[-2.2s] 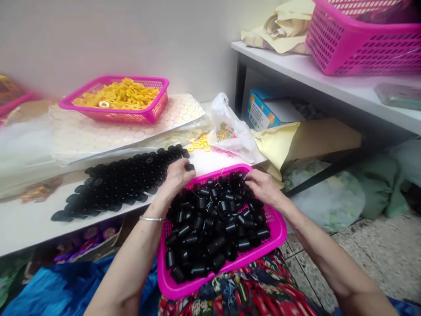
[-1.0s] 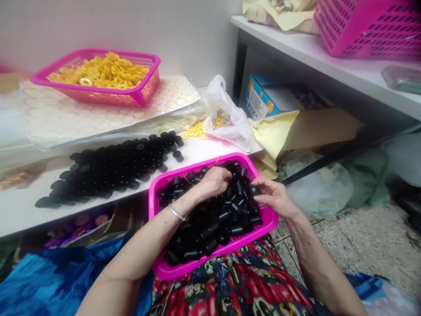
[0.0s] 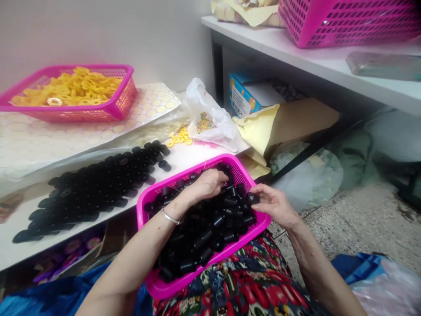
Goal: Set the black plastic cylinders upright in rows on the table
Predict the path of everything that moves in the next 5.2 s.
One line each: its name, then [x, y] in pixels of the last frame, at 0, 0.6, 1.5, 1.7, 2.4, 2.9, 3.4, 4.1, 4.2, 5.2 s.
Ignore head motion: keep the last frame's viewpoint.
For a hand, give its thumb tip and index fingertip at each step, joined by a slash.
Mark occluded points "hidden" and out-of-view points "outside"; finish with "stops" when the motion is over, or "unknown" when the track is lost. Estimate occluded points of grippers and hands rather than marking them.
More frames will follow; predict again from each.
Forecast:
black plastic cylinder: [251, 198] [252, 199] [230, 185] [227, 189] [228, 188] [229, 177] [221, 197] hidden hidden hidden
black plastic cylinder: hidden hidden [215, 188] [214, 187] [215, 192] [205, 197] [202, 203] [206, 202] [207, 205] [189, 195]
left hand: [221, 186]/[225, 189] [233, 180]/[234, 181] [218, 196]/[220, 188] [220, 196]/[221, 184] [226, 197]/[222, 186] [204, 182]/[206, 176] [204, 185]/[208, 182] [204, 181]/[209, 181] [204, 183]/[211, 183] [198, 204]/[193, 188]
right hand: [253, 208]/[252, 194] [251, 208]/[251, 194] [231, 194]/[230, 180] [225, 196]/[225, 184] [226, 187]/[230, 183] [229, 184]/[229, 171] [223, 202]/[213, 192] [208, 211]/[205, 185] [209, 214]/[206, 189] [207, 205]/[203, 203]

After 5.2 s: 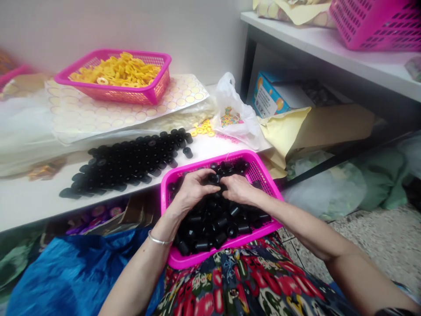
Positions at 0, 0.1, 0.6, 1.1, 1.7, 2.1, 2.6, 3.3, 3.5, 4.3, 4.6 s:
black plastic cylinder: hidden hidden [242, 190] [219, 168] [200, 150] [192, 146] [187, 141] hidden hidden hidden hidden
black plastic cylinder: [212, 180] [212, 181] [220, 183] [212, 182] [171, 154] hidden hidden hidden hidden hidden hidden
left hand: [221, 189]/[217, 174] [221, 192]/[217, 178] [229, 191]/[228, 181] [228, 191]/[225, 175] [177, 158]/[176, 149] [174, 160]/[181, 156] [175, 158]/[181, 155] [198, 239]/[210, 222] [212, 219]/[216, 205] [217, 219]/[222, 216] [212, 219]/[215, 209]
right hand: [224, 193]/[221, 191] [224, 192]/[219, 190] [233, 175]/[229, 168] [221, 186]/[213, 180] [195, 147]/[195, 138] [192, 155]/[187, 141] [184, 152]/[187, 140] [240, 221]/[227, 202] [237, 202]/[226, 195] [225, 200]/[221, 196] [230, 199]/[225, 193]

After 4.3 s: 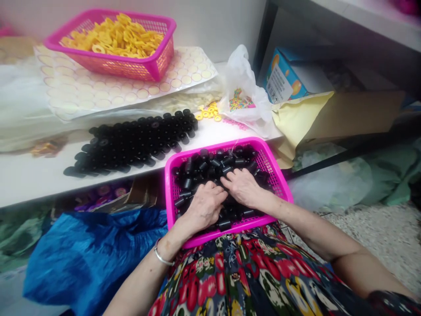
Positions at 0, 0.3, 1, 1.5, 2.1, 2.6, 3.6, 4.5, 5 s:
black plastic cylinder: hidden hidden [242, 182] [240, 182] [246, 178] [252, 180] [258, 179] [255, 181] [249, 181]
black plastic cylinder: hidden hidden hidden [222, 183] [203, 181] hidden hidden hidden hidden
left hand: [220, 205]/[226, 202] [216, 205]/[219, 196] [222, 197]/[227, 198] [228, 193]/[224, 180] [209, 186]/[207, 176] [221, 192]/[226, 193] [226, 203]/[222, 201] [238, 178]/[235, 168] [236, 180]/[232, 172]
right hand: [229, 187]/[225, 183] [234, 186]/[230, 181] [242, 189]/[243, 178] [241, 191]/[240, 176] [245, 185]/[245, 171] [252, 188]/[253, 175] [257, 185]/[257, 173] [254, 189]/[253, 178] [250, 187]/[247, 176]

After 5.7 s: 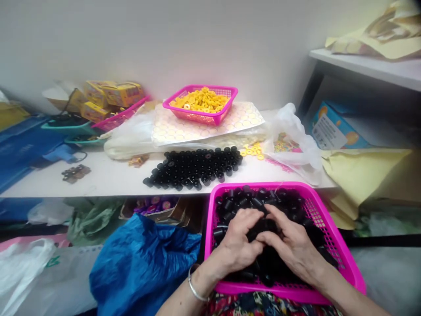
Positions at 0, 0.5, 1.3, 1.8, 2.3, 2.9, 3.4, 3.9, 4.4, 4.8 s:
black plastic cylinder: [263, 226] [198, 193] [213, 181] hidden hidden hidden hidden hidden hidden hidden
black plastic cylinder: hidden hidden hidden [307, 227] [323, 230] [328, 238] [329, 245] [313, 232] [279, 217] [249, 173]
left hand: [263, 241]/[270, 219] [207, 194]/[198, 187] [218, 182]/[214, 186] [224, 181]/[216, 182] [265, 227]/[272, 231] [275, 230]/[276, 225] [282, 236]/[282, 222] [288, 237]/[291, 226] [284, 230]/[288, 214] [248, 201]/[242, 191]
right hand: [263, 230]/[264, 205] [281, 217]/[281, 207] [274, 223]/[271, 223] [306, 234]/[304, 222] [321, 239]/[321, 227] [326, 246]/[329, 238] [319, 250]/[318, 235] [308, 239]/[306, 225] [284, 235]/[280, 206] [249, 176]/[246, 169]

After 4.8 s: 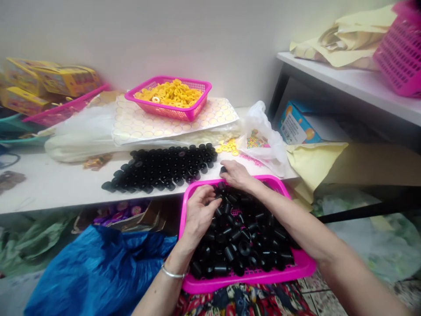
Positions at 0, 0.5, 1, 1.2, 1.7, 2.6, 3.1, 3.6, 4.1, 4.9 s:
black plastic cylinder: hidden hidden hidden [222, 207] [220, 209] [233, 207] [227, 162] [221, 160] stops
left hand: [221, 199]/[216, 190] [217, 203]/[216, 200] [235, 222]/[243, 222] [224, 214]/[228, 206] [227, 216]/[222, 205] [242, 213]/[234, 195] [209, 213]/[208, 211] [213, 234]/[216, 227] [217, 215]/[219, 213] [215, 215]/[218, 212]
right hand: [223, 174]/[221, 167] [229, 172]/[226, 165] [255, 222]/[250, 220] [251, 222]/[244, 222] [234, 222]/[229, 211] [238, 220]/[227, 207] [227, 167]/[224, 162] [237, 218]/[232, 221] [243, 216]/[243, 218] [233, 211]/[235, 213]

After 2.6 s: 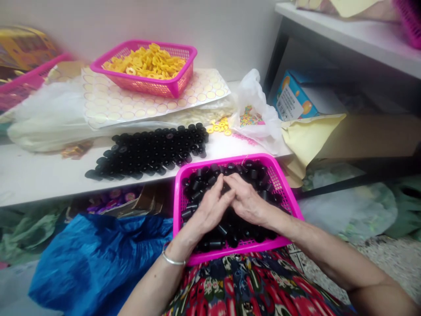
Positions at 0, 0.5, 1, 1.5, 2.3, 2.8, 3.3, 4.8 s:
black plastic cylinder: [225, 187] [219, 143] [212, 140] stops
left hand: [233, 192]/[226, 176] [201, 194]/[200, 193] [206, 214]/[209, 207] [210, 196]/[211, 195] [208, 196]/[211, 193] [208, 198]/[209, 196] [209, 200]/[209, 197] [211, 202]/[210, 200]
right hand: [230, 199]/[219, 188] [219, 148]/[215, 143] [229, 198]/[224, 201] [236, 195]/[236, 197] [226, 191]/[228, 193] [236, 188]/[233, 192] [226, 196]/[226, 197] [236, 194]/[237, 197]

